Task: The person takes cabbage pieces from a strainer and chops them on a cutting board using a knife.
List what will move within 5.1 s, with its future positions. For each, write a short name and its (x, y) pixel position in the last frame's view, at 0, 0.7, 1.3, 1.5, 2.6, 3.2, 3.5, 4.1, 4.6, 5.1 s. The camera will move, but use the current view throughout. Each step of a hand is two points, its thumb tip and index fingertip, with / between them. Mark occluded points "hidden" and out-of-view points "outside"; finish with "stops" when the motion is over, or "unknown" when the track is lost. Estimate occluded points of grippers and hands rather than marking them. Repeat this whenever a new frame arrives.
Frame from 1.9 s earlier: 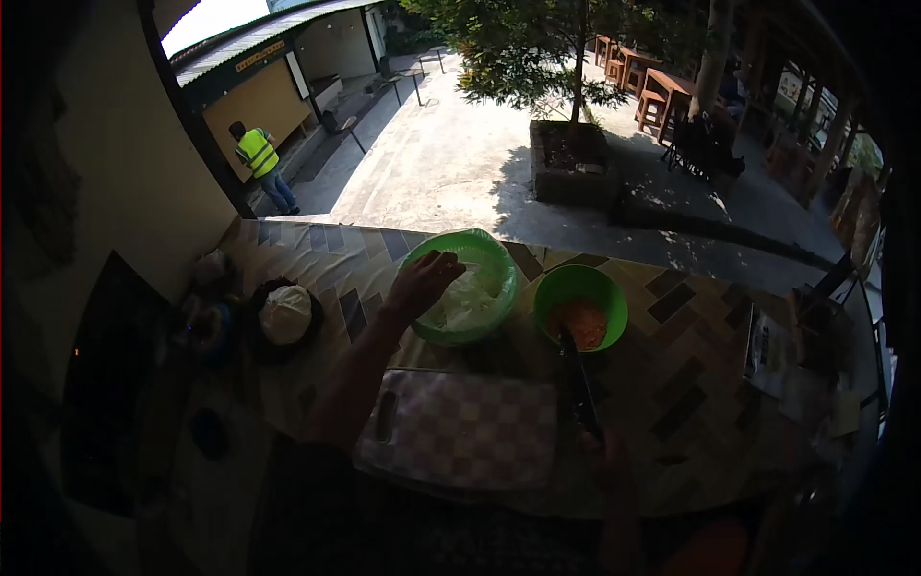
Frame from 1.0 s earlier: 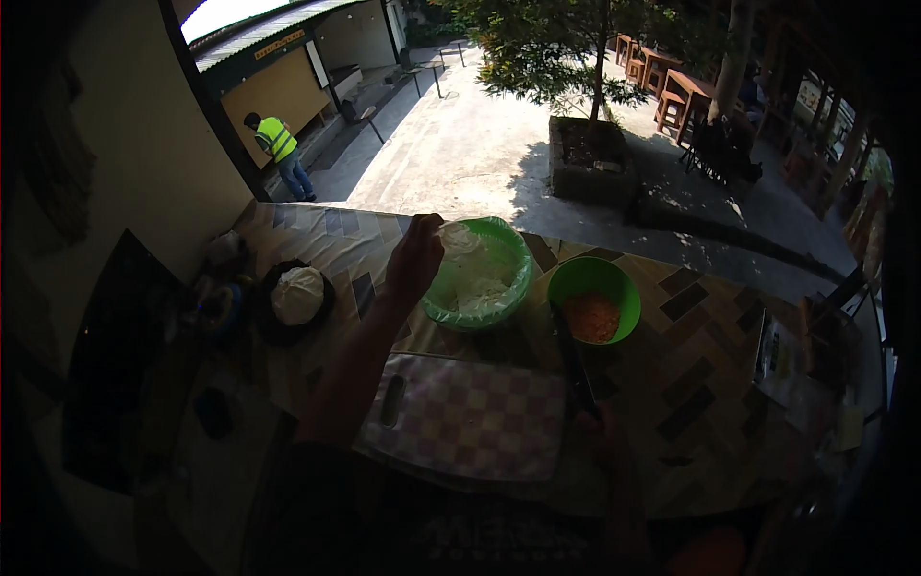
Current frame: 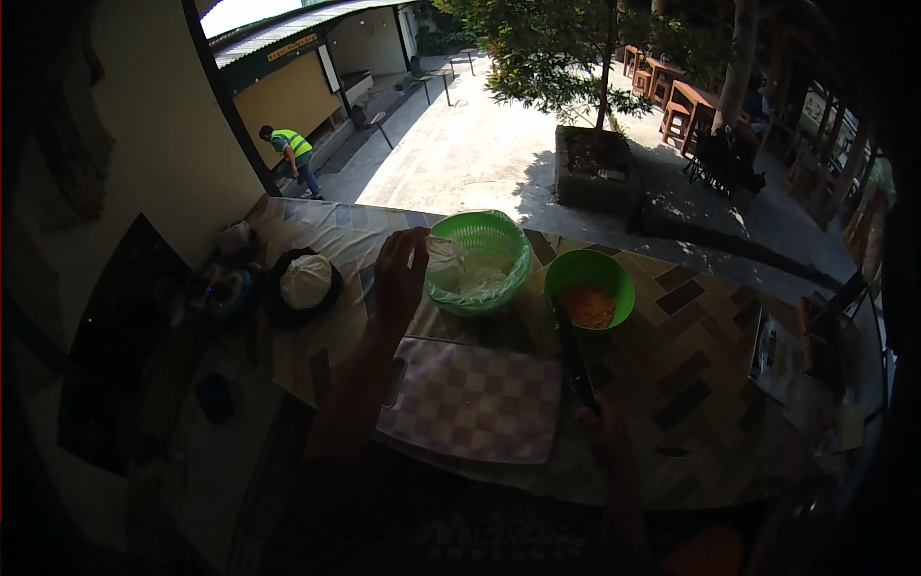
black-handled kitchen knife: (573, 360) (582, 378) (505, 412) (496, 415) (477, 403) (505, 429) (558, 408) (538, 400) (510, 424) (549, 414)
pale cabbage leaf pieces: (443, 255) (454, 265) (463, 384) (473, 405) (479, 397) (480, 403) (477, 403) (476, 399) (466, 389) (457, 389)
left hand: (423, 242)/(423, 228) (433, 253)/(428, 238) (450, 389)/(450, 369) (454, 412)/(458, 392) (463, 412)/(454, 392) (461, 411)/(455, 394) (453, 412)/(457, 394) (469, 390)/(470, 379) (451, 380)/(445, 374) (439, 390)/(430, 367)
right hand: (579, 411)/(585, 409) (580, 430)/(583, 429) (506, 464)/(517, 458) (495, 469)/(508, 462) (504, 442)/(517, 435) (543, 469)/(557, 468) (595, 454)/(607, 453) (563, 445)/(570, 447) (539, 462)/(547, 463) (567, 461)/(573, 468)

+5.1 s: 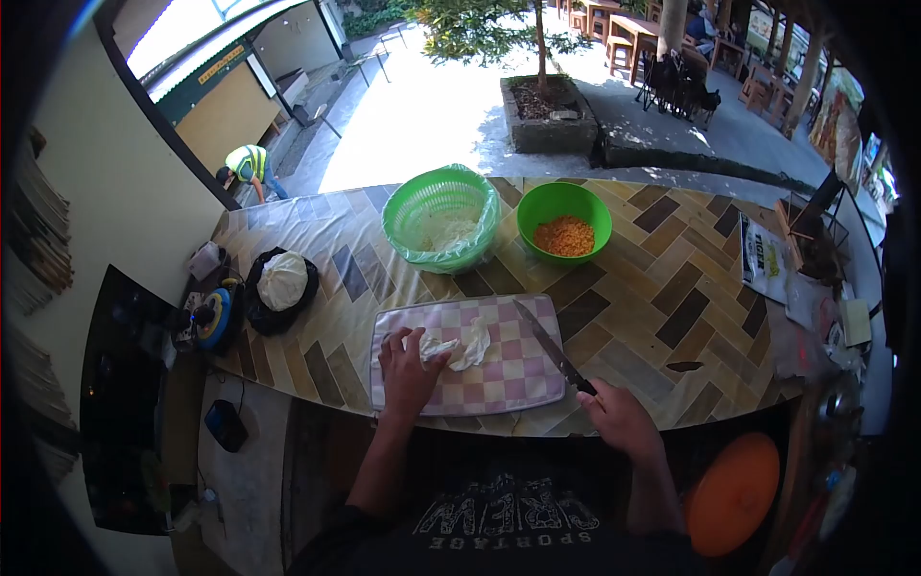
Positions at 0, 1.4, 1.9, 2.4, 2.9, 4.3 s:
black-handled kitchen knife: (553, 350) (550, 356) (550, 328) (523, 365) (512, 363) (452, 354)
pale cabbage leaf pieces: (455, 347) (501, 359) (499, 360) (513, 367) (515, 371) (449, 350)
left hand: (436, 352)/(422, 331) (496, 347)/(493, 333) (498, 354)/(493, 337) (509, 385)/(508, 369) (508, 387)/(508, 376) (440, 362)/(438, 347)
right hand: (582, 394)/(590, 400) (558, 405)/(561, 408) (568, 370)/(571, 375) (547, 411)/(560, 408) (534, 417)/(540, 410) (467, 396)/(483, 392)

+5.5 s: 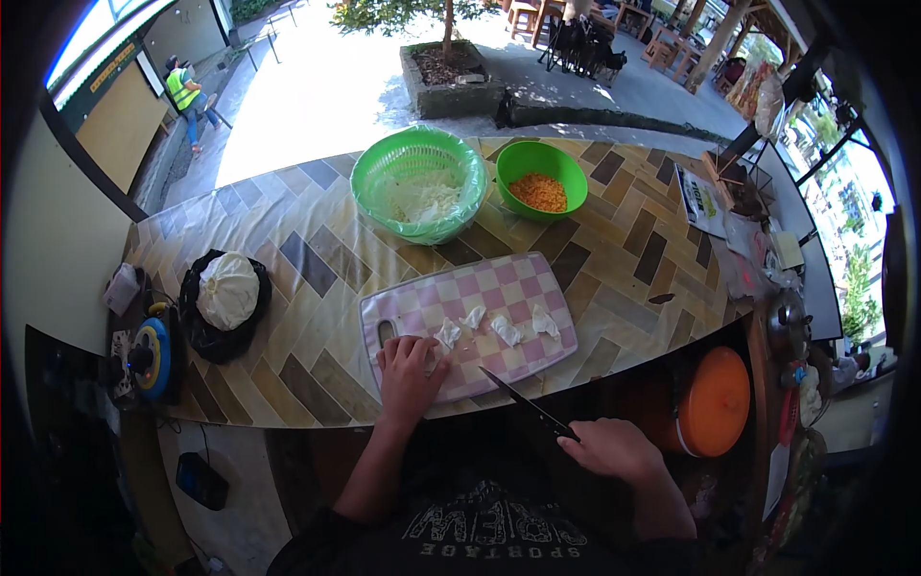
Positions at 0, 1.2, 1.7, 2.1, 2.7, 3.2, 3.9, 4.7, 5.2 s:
black-handled kitchen knife: (530, 406) (565, 331) (563, 314) (566, 285) (568, 274) (553, 259) (544, 246) (553, 258) (554, 265)
pale cabbage leaf pieces: (453, 336) (456, 332) (450, 331) (471, 315) (478, 329) (476, 321) (461, 310) (493, 312) (482, 336)
left hand: (442, 360)/(434, 344) (517, 349)/(517, 296) (487, 340)/(495, 318) (482, 329)/(487, 314) (543, 330)/(537, 291) (516, 327)/(513, 303) (448, 306)/(445, 287) (487, 329)/(490, 296) (456, 178)/(455, 143)
right hand: (563, 443)/(583, 445) (558, 380)/(556, 394) (563, 368)/(563, 380) (572, 339)/(572, 349) (581, 316)/(584, 327) (578, 297)/(582, 307) (571, 285)/(573, 289) (580, 295)/(585, 304) (585, 306)/(585, 312)

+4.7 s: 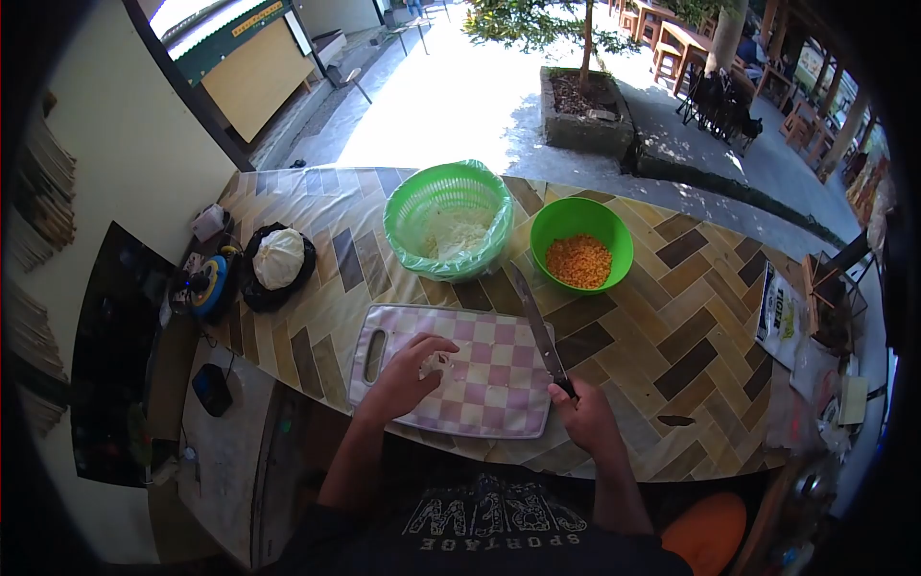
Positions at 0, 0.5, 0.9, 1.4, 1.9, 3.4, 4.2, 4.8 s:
black-handled kitchen knife: (543, 336) (540, 344) (539, 351) (515, 347) (482, 382) (465, 386) (464, 388) (450, 385)
pale cabbage leaf pieces: (435, 366) (396, 382) (396, 382) (449, 378) (450, 372) (446, 363) (437, 366) (421, 380)
left hand: (438, 378)/(453, 350) (459, 226)/(463, 191) (392, 367)/(388, 343) (450, 384)/(449, 365) (457, 374)/(461, 363) (453, 376)/(456, 367) (450, 377)/(455, 368) (443, 387)/(446, 378)
right hand: (550, 386)/(561, 396) (550, 399)/(558, 404) (547, 403)/(555, 408) (526, 400)/(535, 401) (494, 436)/(506, 433) (461, 440)/(478, 447) (468, 449)/(476, 447) (443, 437)/(463, 441)

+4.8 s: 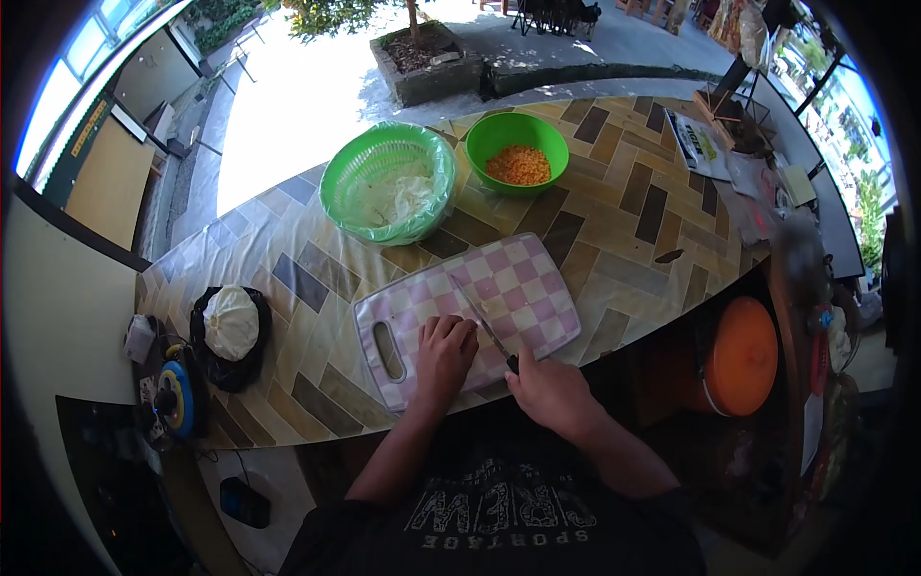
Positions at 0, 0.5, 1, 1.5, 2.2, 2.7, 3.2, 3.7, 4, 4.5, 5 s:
black-handled kitchen knife: (485, 325) (491, 355) (481, 360) (481, 363) (480, 360) (477, 351) (478, 368) (472, 360) (470, 359) (483, 378) (483, 374)
pale cabbage leaf pieces: (475, 324) (475, 336) (465, 352) (468, 358) (472, 357) (472, 358) (467, 356) (463, 361) (464, 361) (467, 365) (472, 359)
left hand: (474, 336)/(472, 326) (473, 345)/(472, 336) (467, 367)/(466, 360) (469, 368)/(467, 360) (467, 368)/(468, 359) (467, 369)/(465, 361) (465, 369)/(460, 362) (463, 376)/(460, 367) (462, 377)/(458, 370) (457, 378)/(460, 369) (466, 377)/(466, 368)
right hand: (512, 375)/(529, 368) (515, 410)/(532, 396) (510, 410)/(525, 409) (502, 414)/(517, 413) (503, 409)/(518, 410) (499, 403)/(513, 403) (495, 416)/(513, 416) (488, 417)/(506, 420) (486, 419)/(505, 422) (502, 429)/(519, 435) (508, 428)/(526, 434)

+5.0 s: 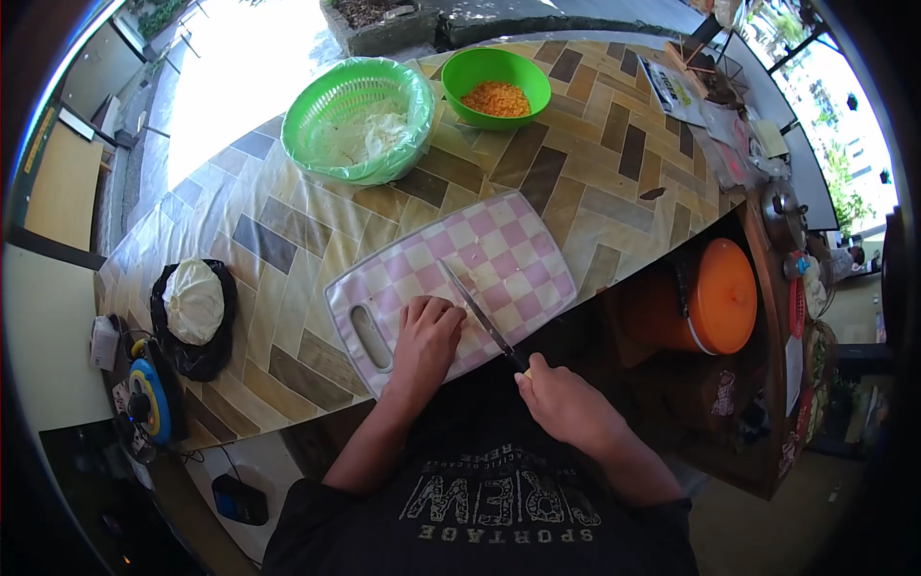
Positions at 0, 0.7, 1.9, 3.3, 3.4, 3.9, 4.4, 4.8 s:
black-handled kitchen knife: (484, 320) (467, 312) (458, 308) (457, 318) (452, 311) stops
left hand: (462, 326)/(462, 315) (456, 327)/(454, 314) (448, 333)/(448, 320) (443, 333)/(441, 320) (443, 336)/(442, 324) stops
right hand: (520, 376)/(538, 381) (490, 369)/(508, 372) (483, 369)/(501, 372) (479, 378)/(494, 385) (471, 374)/(486, 379) (475, 365)/(491, 368) (468, 379)/(483, 382) (469, 373)/(486, 379)

